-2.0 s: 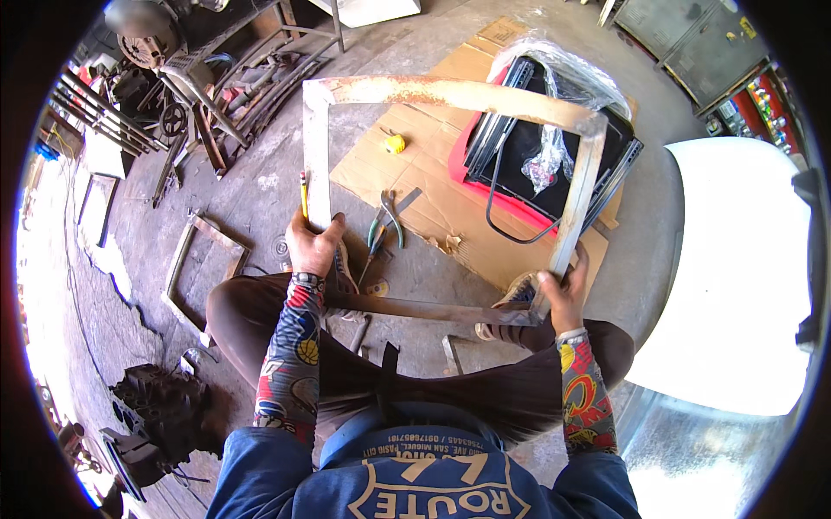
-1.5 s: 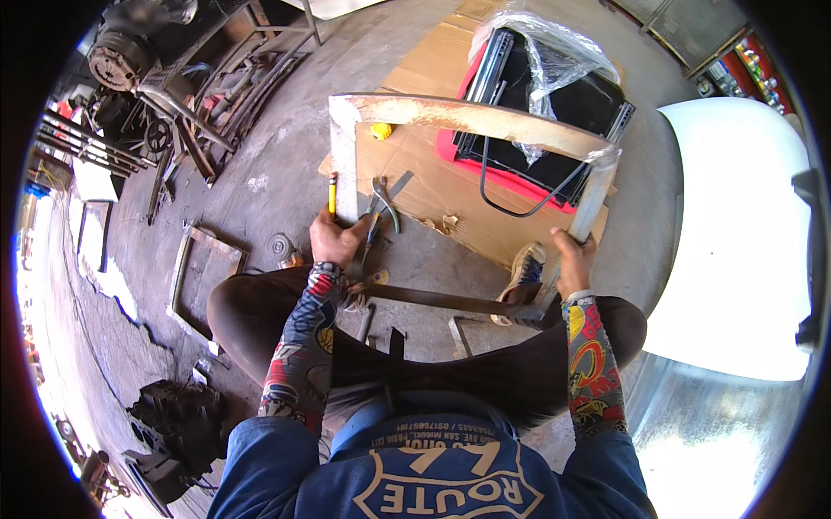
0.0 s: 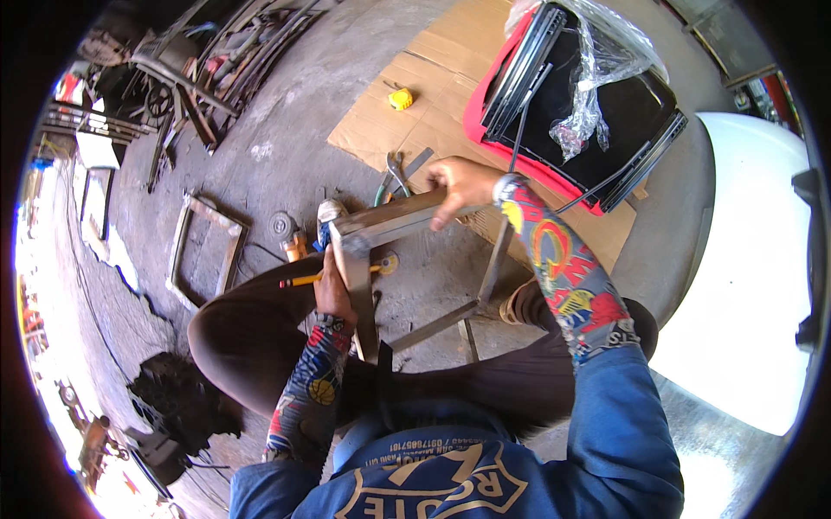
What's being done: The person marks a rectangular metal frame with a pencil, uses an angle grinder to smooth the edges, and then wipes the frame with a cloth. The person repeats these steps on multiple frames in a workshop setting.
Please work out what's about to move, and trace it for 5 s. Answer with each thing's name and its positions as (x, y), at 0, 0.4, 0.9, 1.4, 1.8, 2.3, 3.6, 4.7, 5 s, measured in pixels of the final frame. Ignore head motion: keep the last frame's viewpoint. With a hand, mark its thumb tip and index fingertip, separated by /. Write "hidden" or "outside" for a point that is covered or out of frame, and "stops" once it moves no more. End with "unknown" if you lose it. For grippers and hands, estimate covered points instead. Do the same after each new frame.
rectangular metal frame: (426, 270) (405, 242) (423, 244) (480, 249) (485, 238) stops
yellow pencil: (318, 276) (328, 259) (355, 212) (422, 216) (435, 211) (350, 112) (396, 204) (390, 200) (391, 199)
left hand: (340, 251)/(345, 247) (351, 227)/(342, 231) (380, 202)/(364, 202) (439, 218)/(422, 202) (444, 213)/(431, 207) (384, 113)/(376, 128) (409, 211)/(388, 196) stops
right hand: (435, 230)/(433, 194) (400, 197)/(414, 166) (478, 265)/(493, 260) (530, 285)/(541, 284) (525, 273)/(548, 265) (465, 280)/(475, 270) (554, 266)/(564, 233) stops

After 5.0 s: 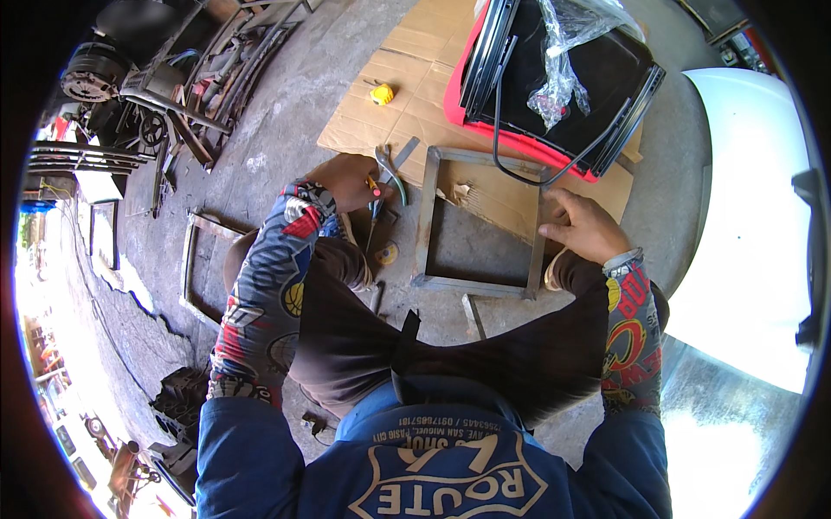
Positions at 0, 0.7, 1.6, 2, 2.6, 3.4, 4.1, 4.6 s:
right hand: (545, 228)/(550, 195) (542, 228)/(551, 197) (543, 227)/(551, 194) (544, 230)/(549, 195) (540, 231)/(549, 198) (541, 230)/(548, 195) (542, 226)/(549, 193) (570, 181)/(579, 166)

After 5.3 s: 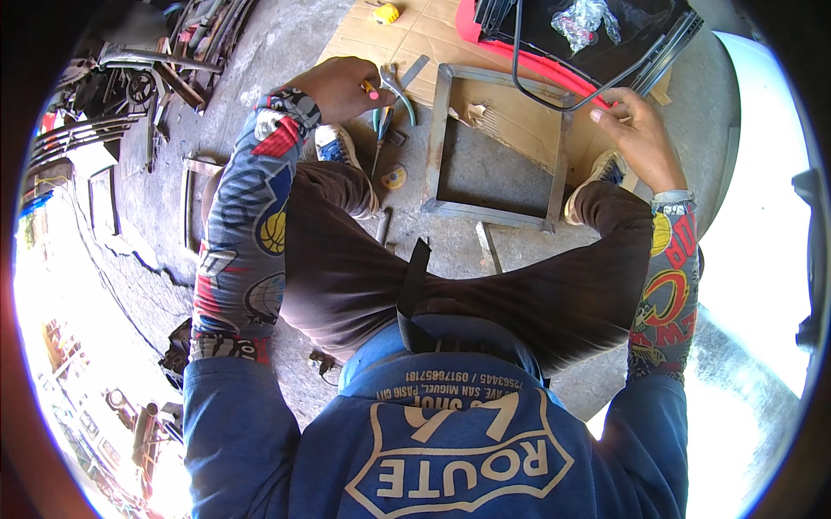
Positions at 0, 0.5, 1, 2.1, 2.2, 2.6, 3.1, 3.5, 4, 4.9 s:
yellow pencil: (370, 90) (370, 92) (367, 92) (365, 89) (367, 88) (389, 81) (373, 93) (375, 85) (368, 52) (379, 92)
left hand: (390, 97)/(369, 89) (390, 97)/(367, 88) (390, 99)/(368, 88) (391, 98)/(365, 90) (391, 97)/(367, 89) (409, 94)/(386, 83) (393, 99)/(374, 86) (392, 87)/(374, 86) (390, 39)/(389, 31) (393, 105)/(374, 99)
right hand: (596, 111)/(606, 96) (595, 114)/(604, 98) (661, 73)/(652, 83) (676, 86)/(663, 80) (680, 97)/(668, 90) (699, 115)/(685, 108) (605, 152)/(613, 139) (599, 158)/(608, 138) (594, 155)/(602, 132) (598, 155)/(609, 129)

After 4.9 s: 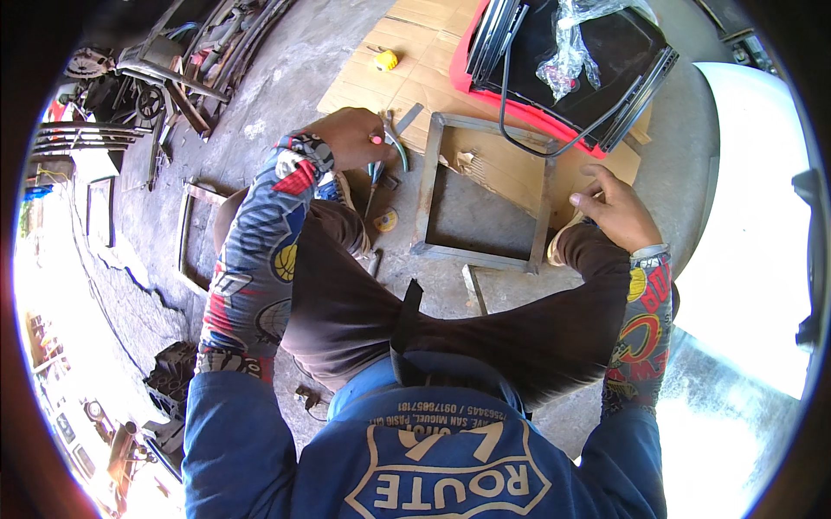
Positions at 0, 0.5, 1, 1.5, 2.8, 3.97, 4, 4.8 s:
yellow pencil: (378, 139) (371, 132) (367, 136) (365, 133) (372, 82) (302, 195) (316, 194) (389, 60)
yellow tape measure: (386, 60) (386, 60) (386, 60) (386, 60) (386, 60) (386, 60) (386, 60) (385, 41)
left hand: (390, 152)/(372, 145) (368, 145)/(373, 140) (381, 149)/(368, 143) (384, 148)/(370, 140) (391, 78)/(382, 76) (305, 174)/(306, 184) (320, 177)/(318, 185) (402, 71)/(390, 48)
right hand: (575, 197)/(586, 172) (598, 186)/(610, 169) (619, 158)/(629, 146) (631, 167)/(635, 161) (594, 184)/(596, 168) (522, 21)/(510, 8) (533, 21)/(522, 12) (669, 68)/(677, 73)

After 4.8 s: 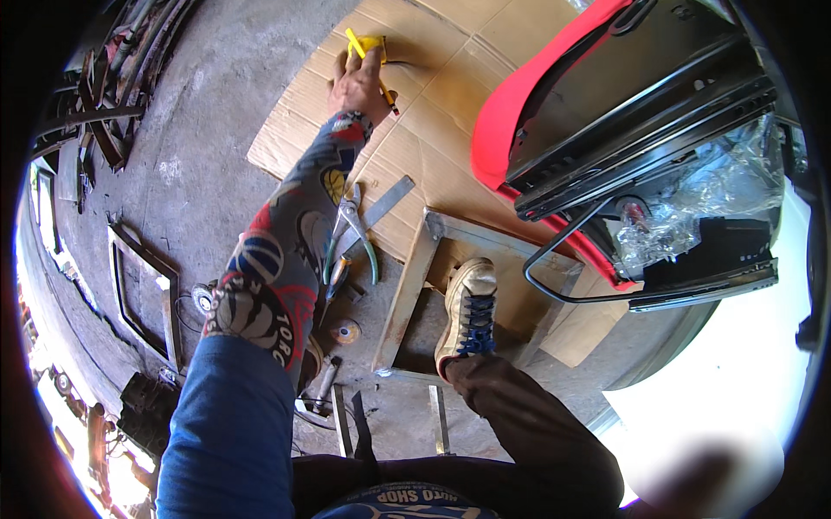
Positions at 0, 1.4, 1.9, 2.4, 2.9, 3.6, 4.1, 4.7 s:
yellow pencil: (371, 71) (341, 426) outside outside outside outside outside outside
yellow tape measure: (369, 49) (403, 501) outside outside outside outside outside (614, 490)
left hand: (390, 93)/(377, 51) (401, 432)/(420, 376) outside outside outside outside unknown
right hand: (729, 476)/(741, 446) outside outside outside outside/(582, 458) outside/(626, 495) outside/(602, 495) (653, 470)/(674, 403)

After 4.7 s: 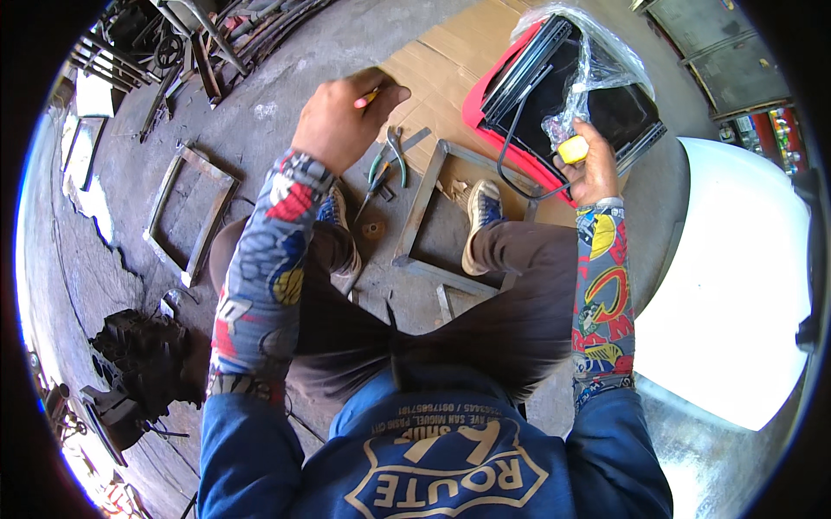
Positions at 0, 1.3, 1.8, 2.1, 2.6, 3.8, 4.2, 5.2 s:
rectangular metal frame: (467, 218) (463, 233) (453, 235) (446, 216) (469, 219) (469, 256) (471, 269) (485, 233)
yellow pencil: (367, 97) (394, 174) (398, 182) stops
yellow tape measure: (573, 149) (398, 188) stops
left hand: (402, 96)/(392, 91) (395, 199)/(375, 183) (455, 259)/(436, 251) (493, 285)/(447, 274) (491, 200)/(466, 207) (489, 289)/(474, 285) (471, 302)/(467, 299) (423, 208)/(429, 205)
right hand: (573, 116)/(580, 125) (508, 264)/(523, 259) (502, 269)/(515, 270) (494, 253)/(496, 266) (551, 216)/(535, 226) (574, 283)/(552, 282) (554, 260)/(547, 262) (478, 266)/(489, 242)

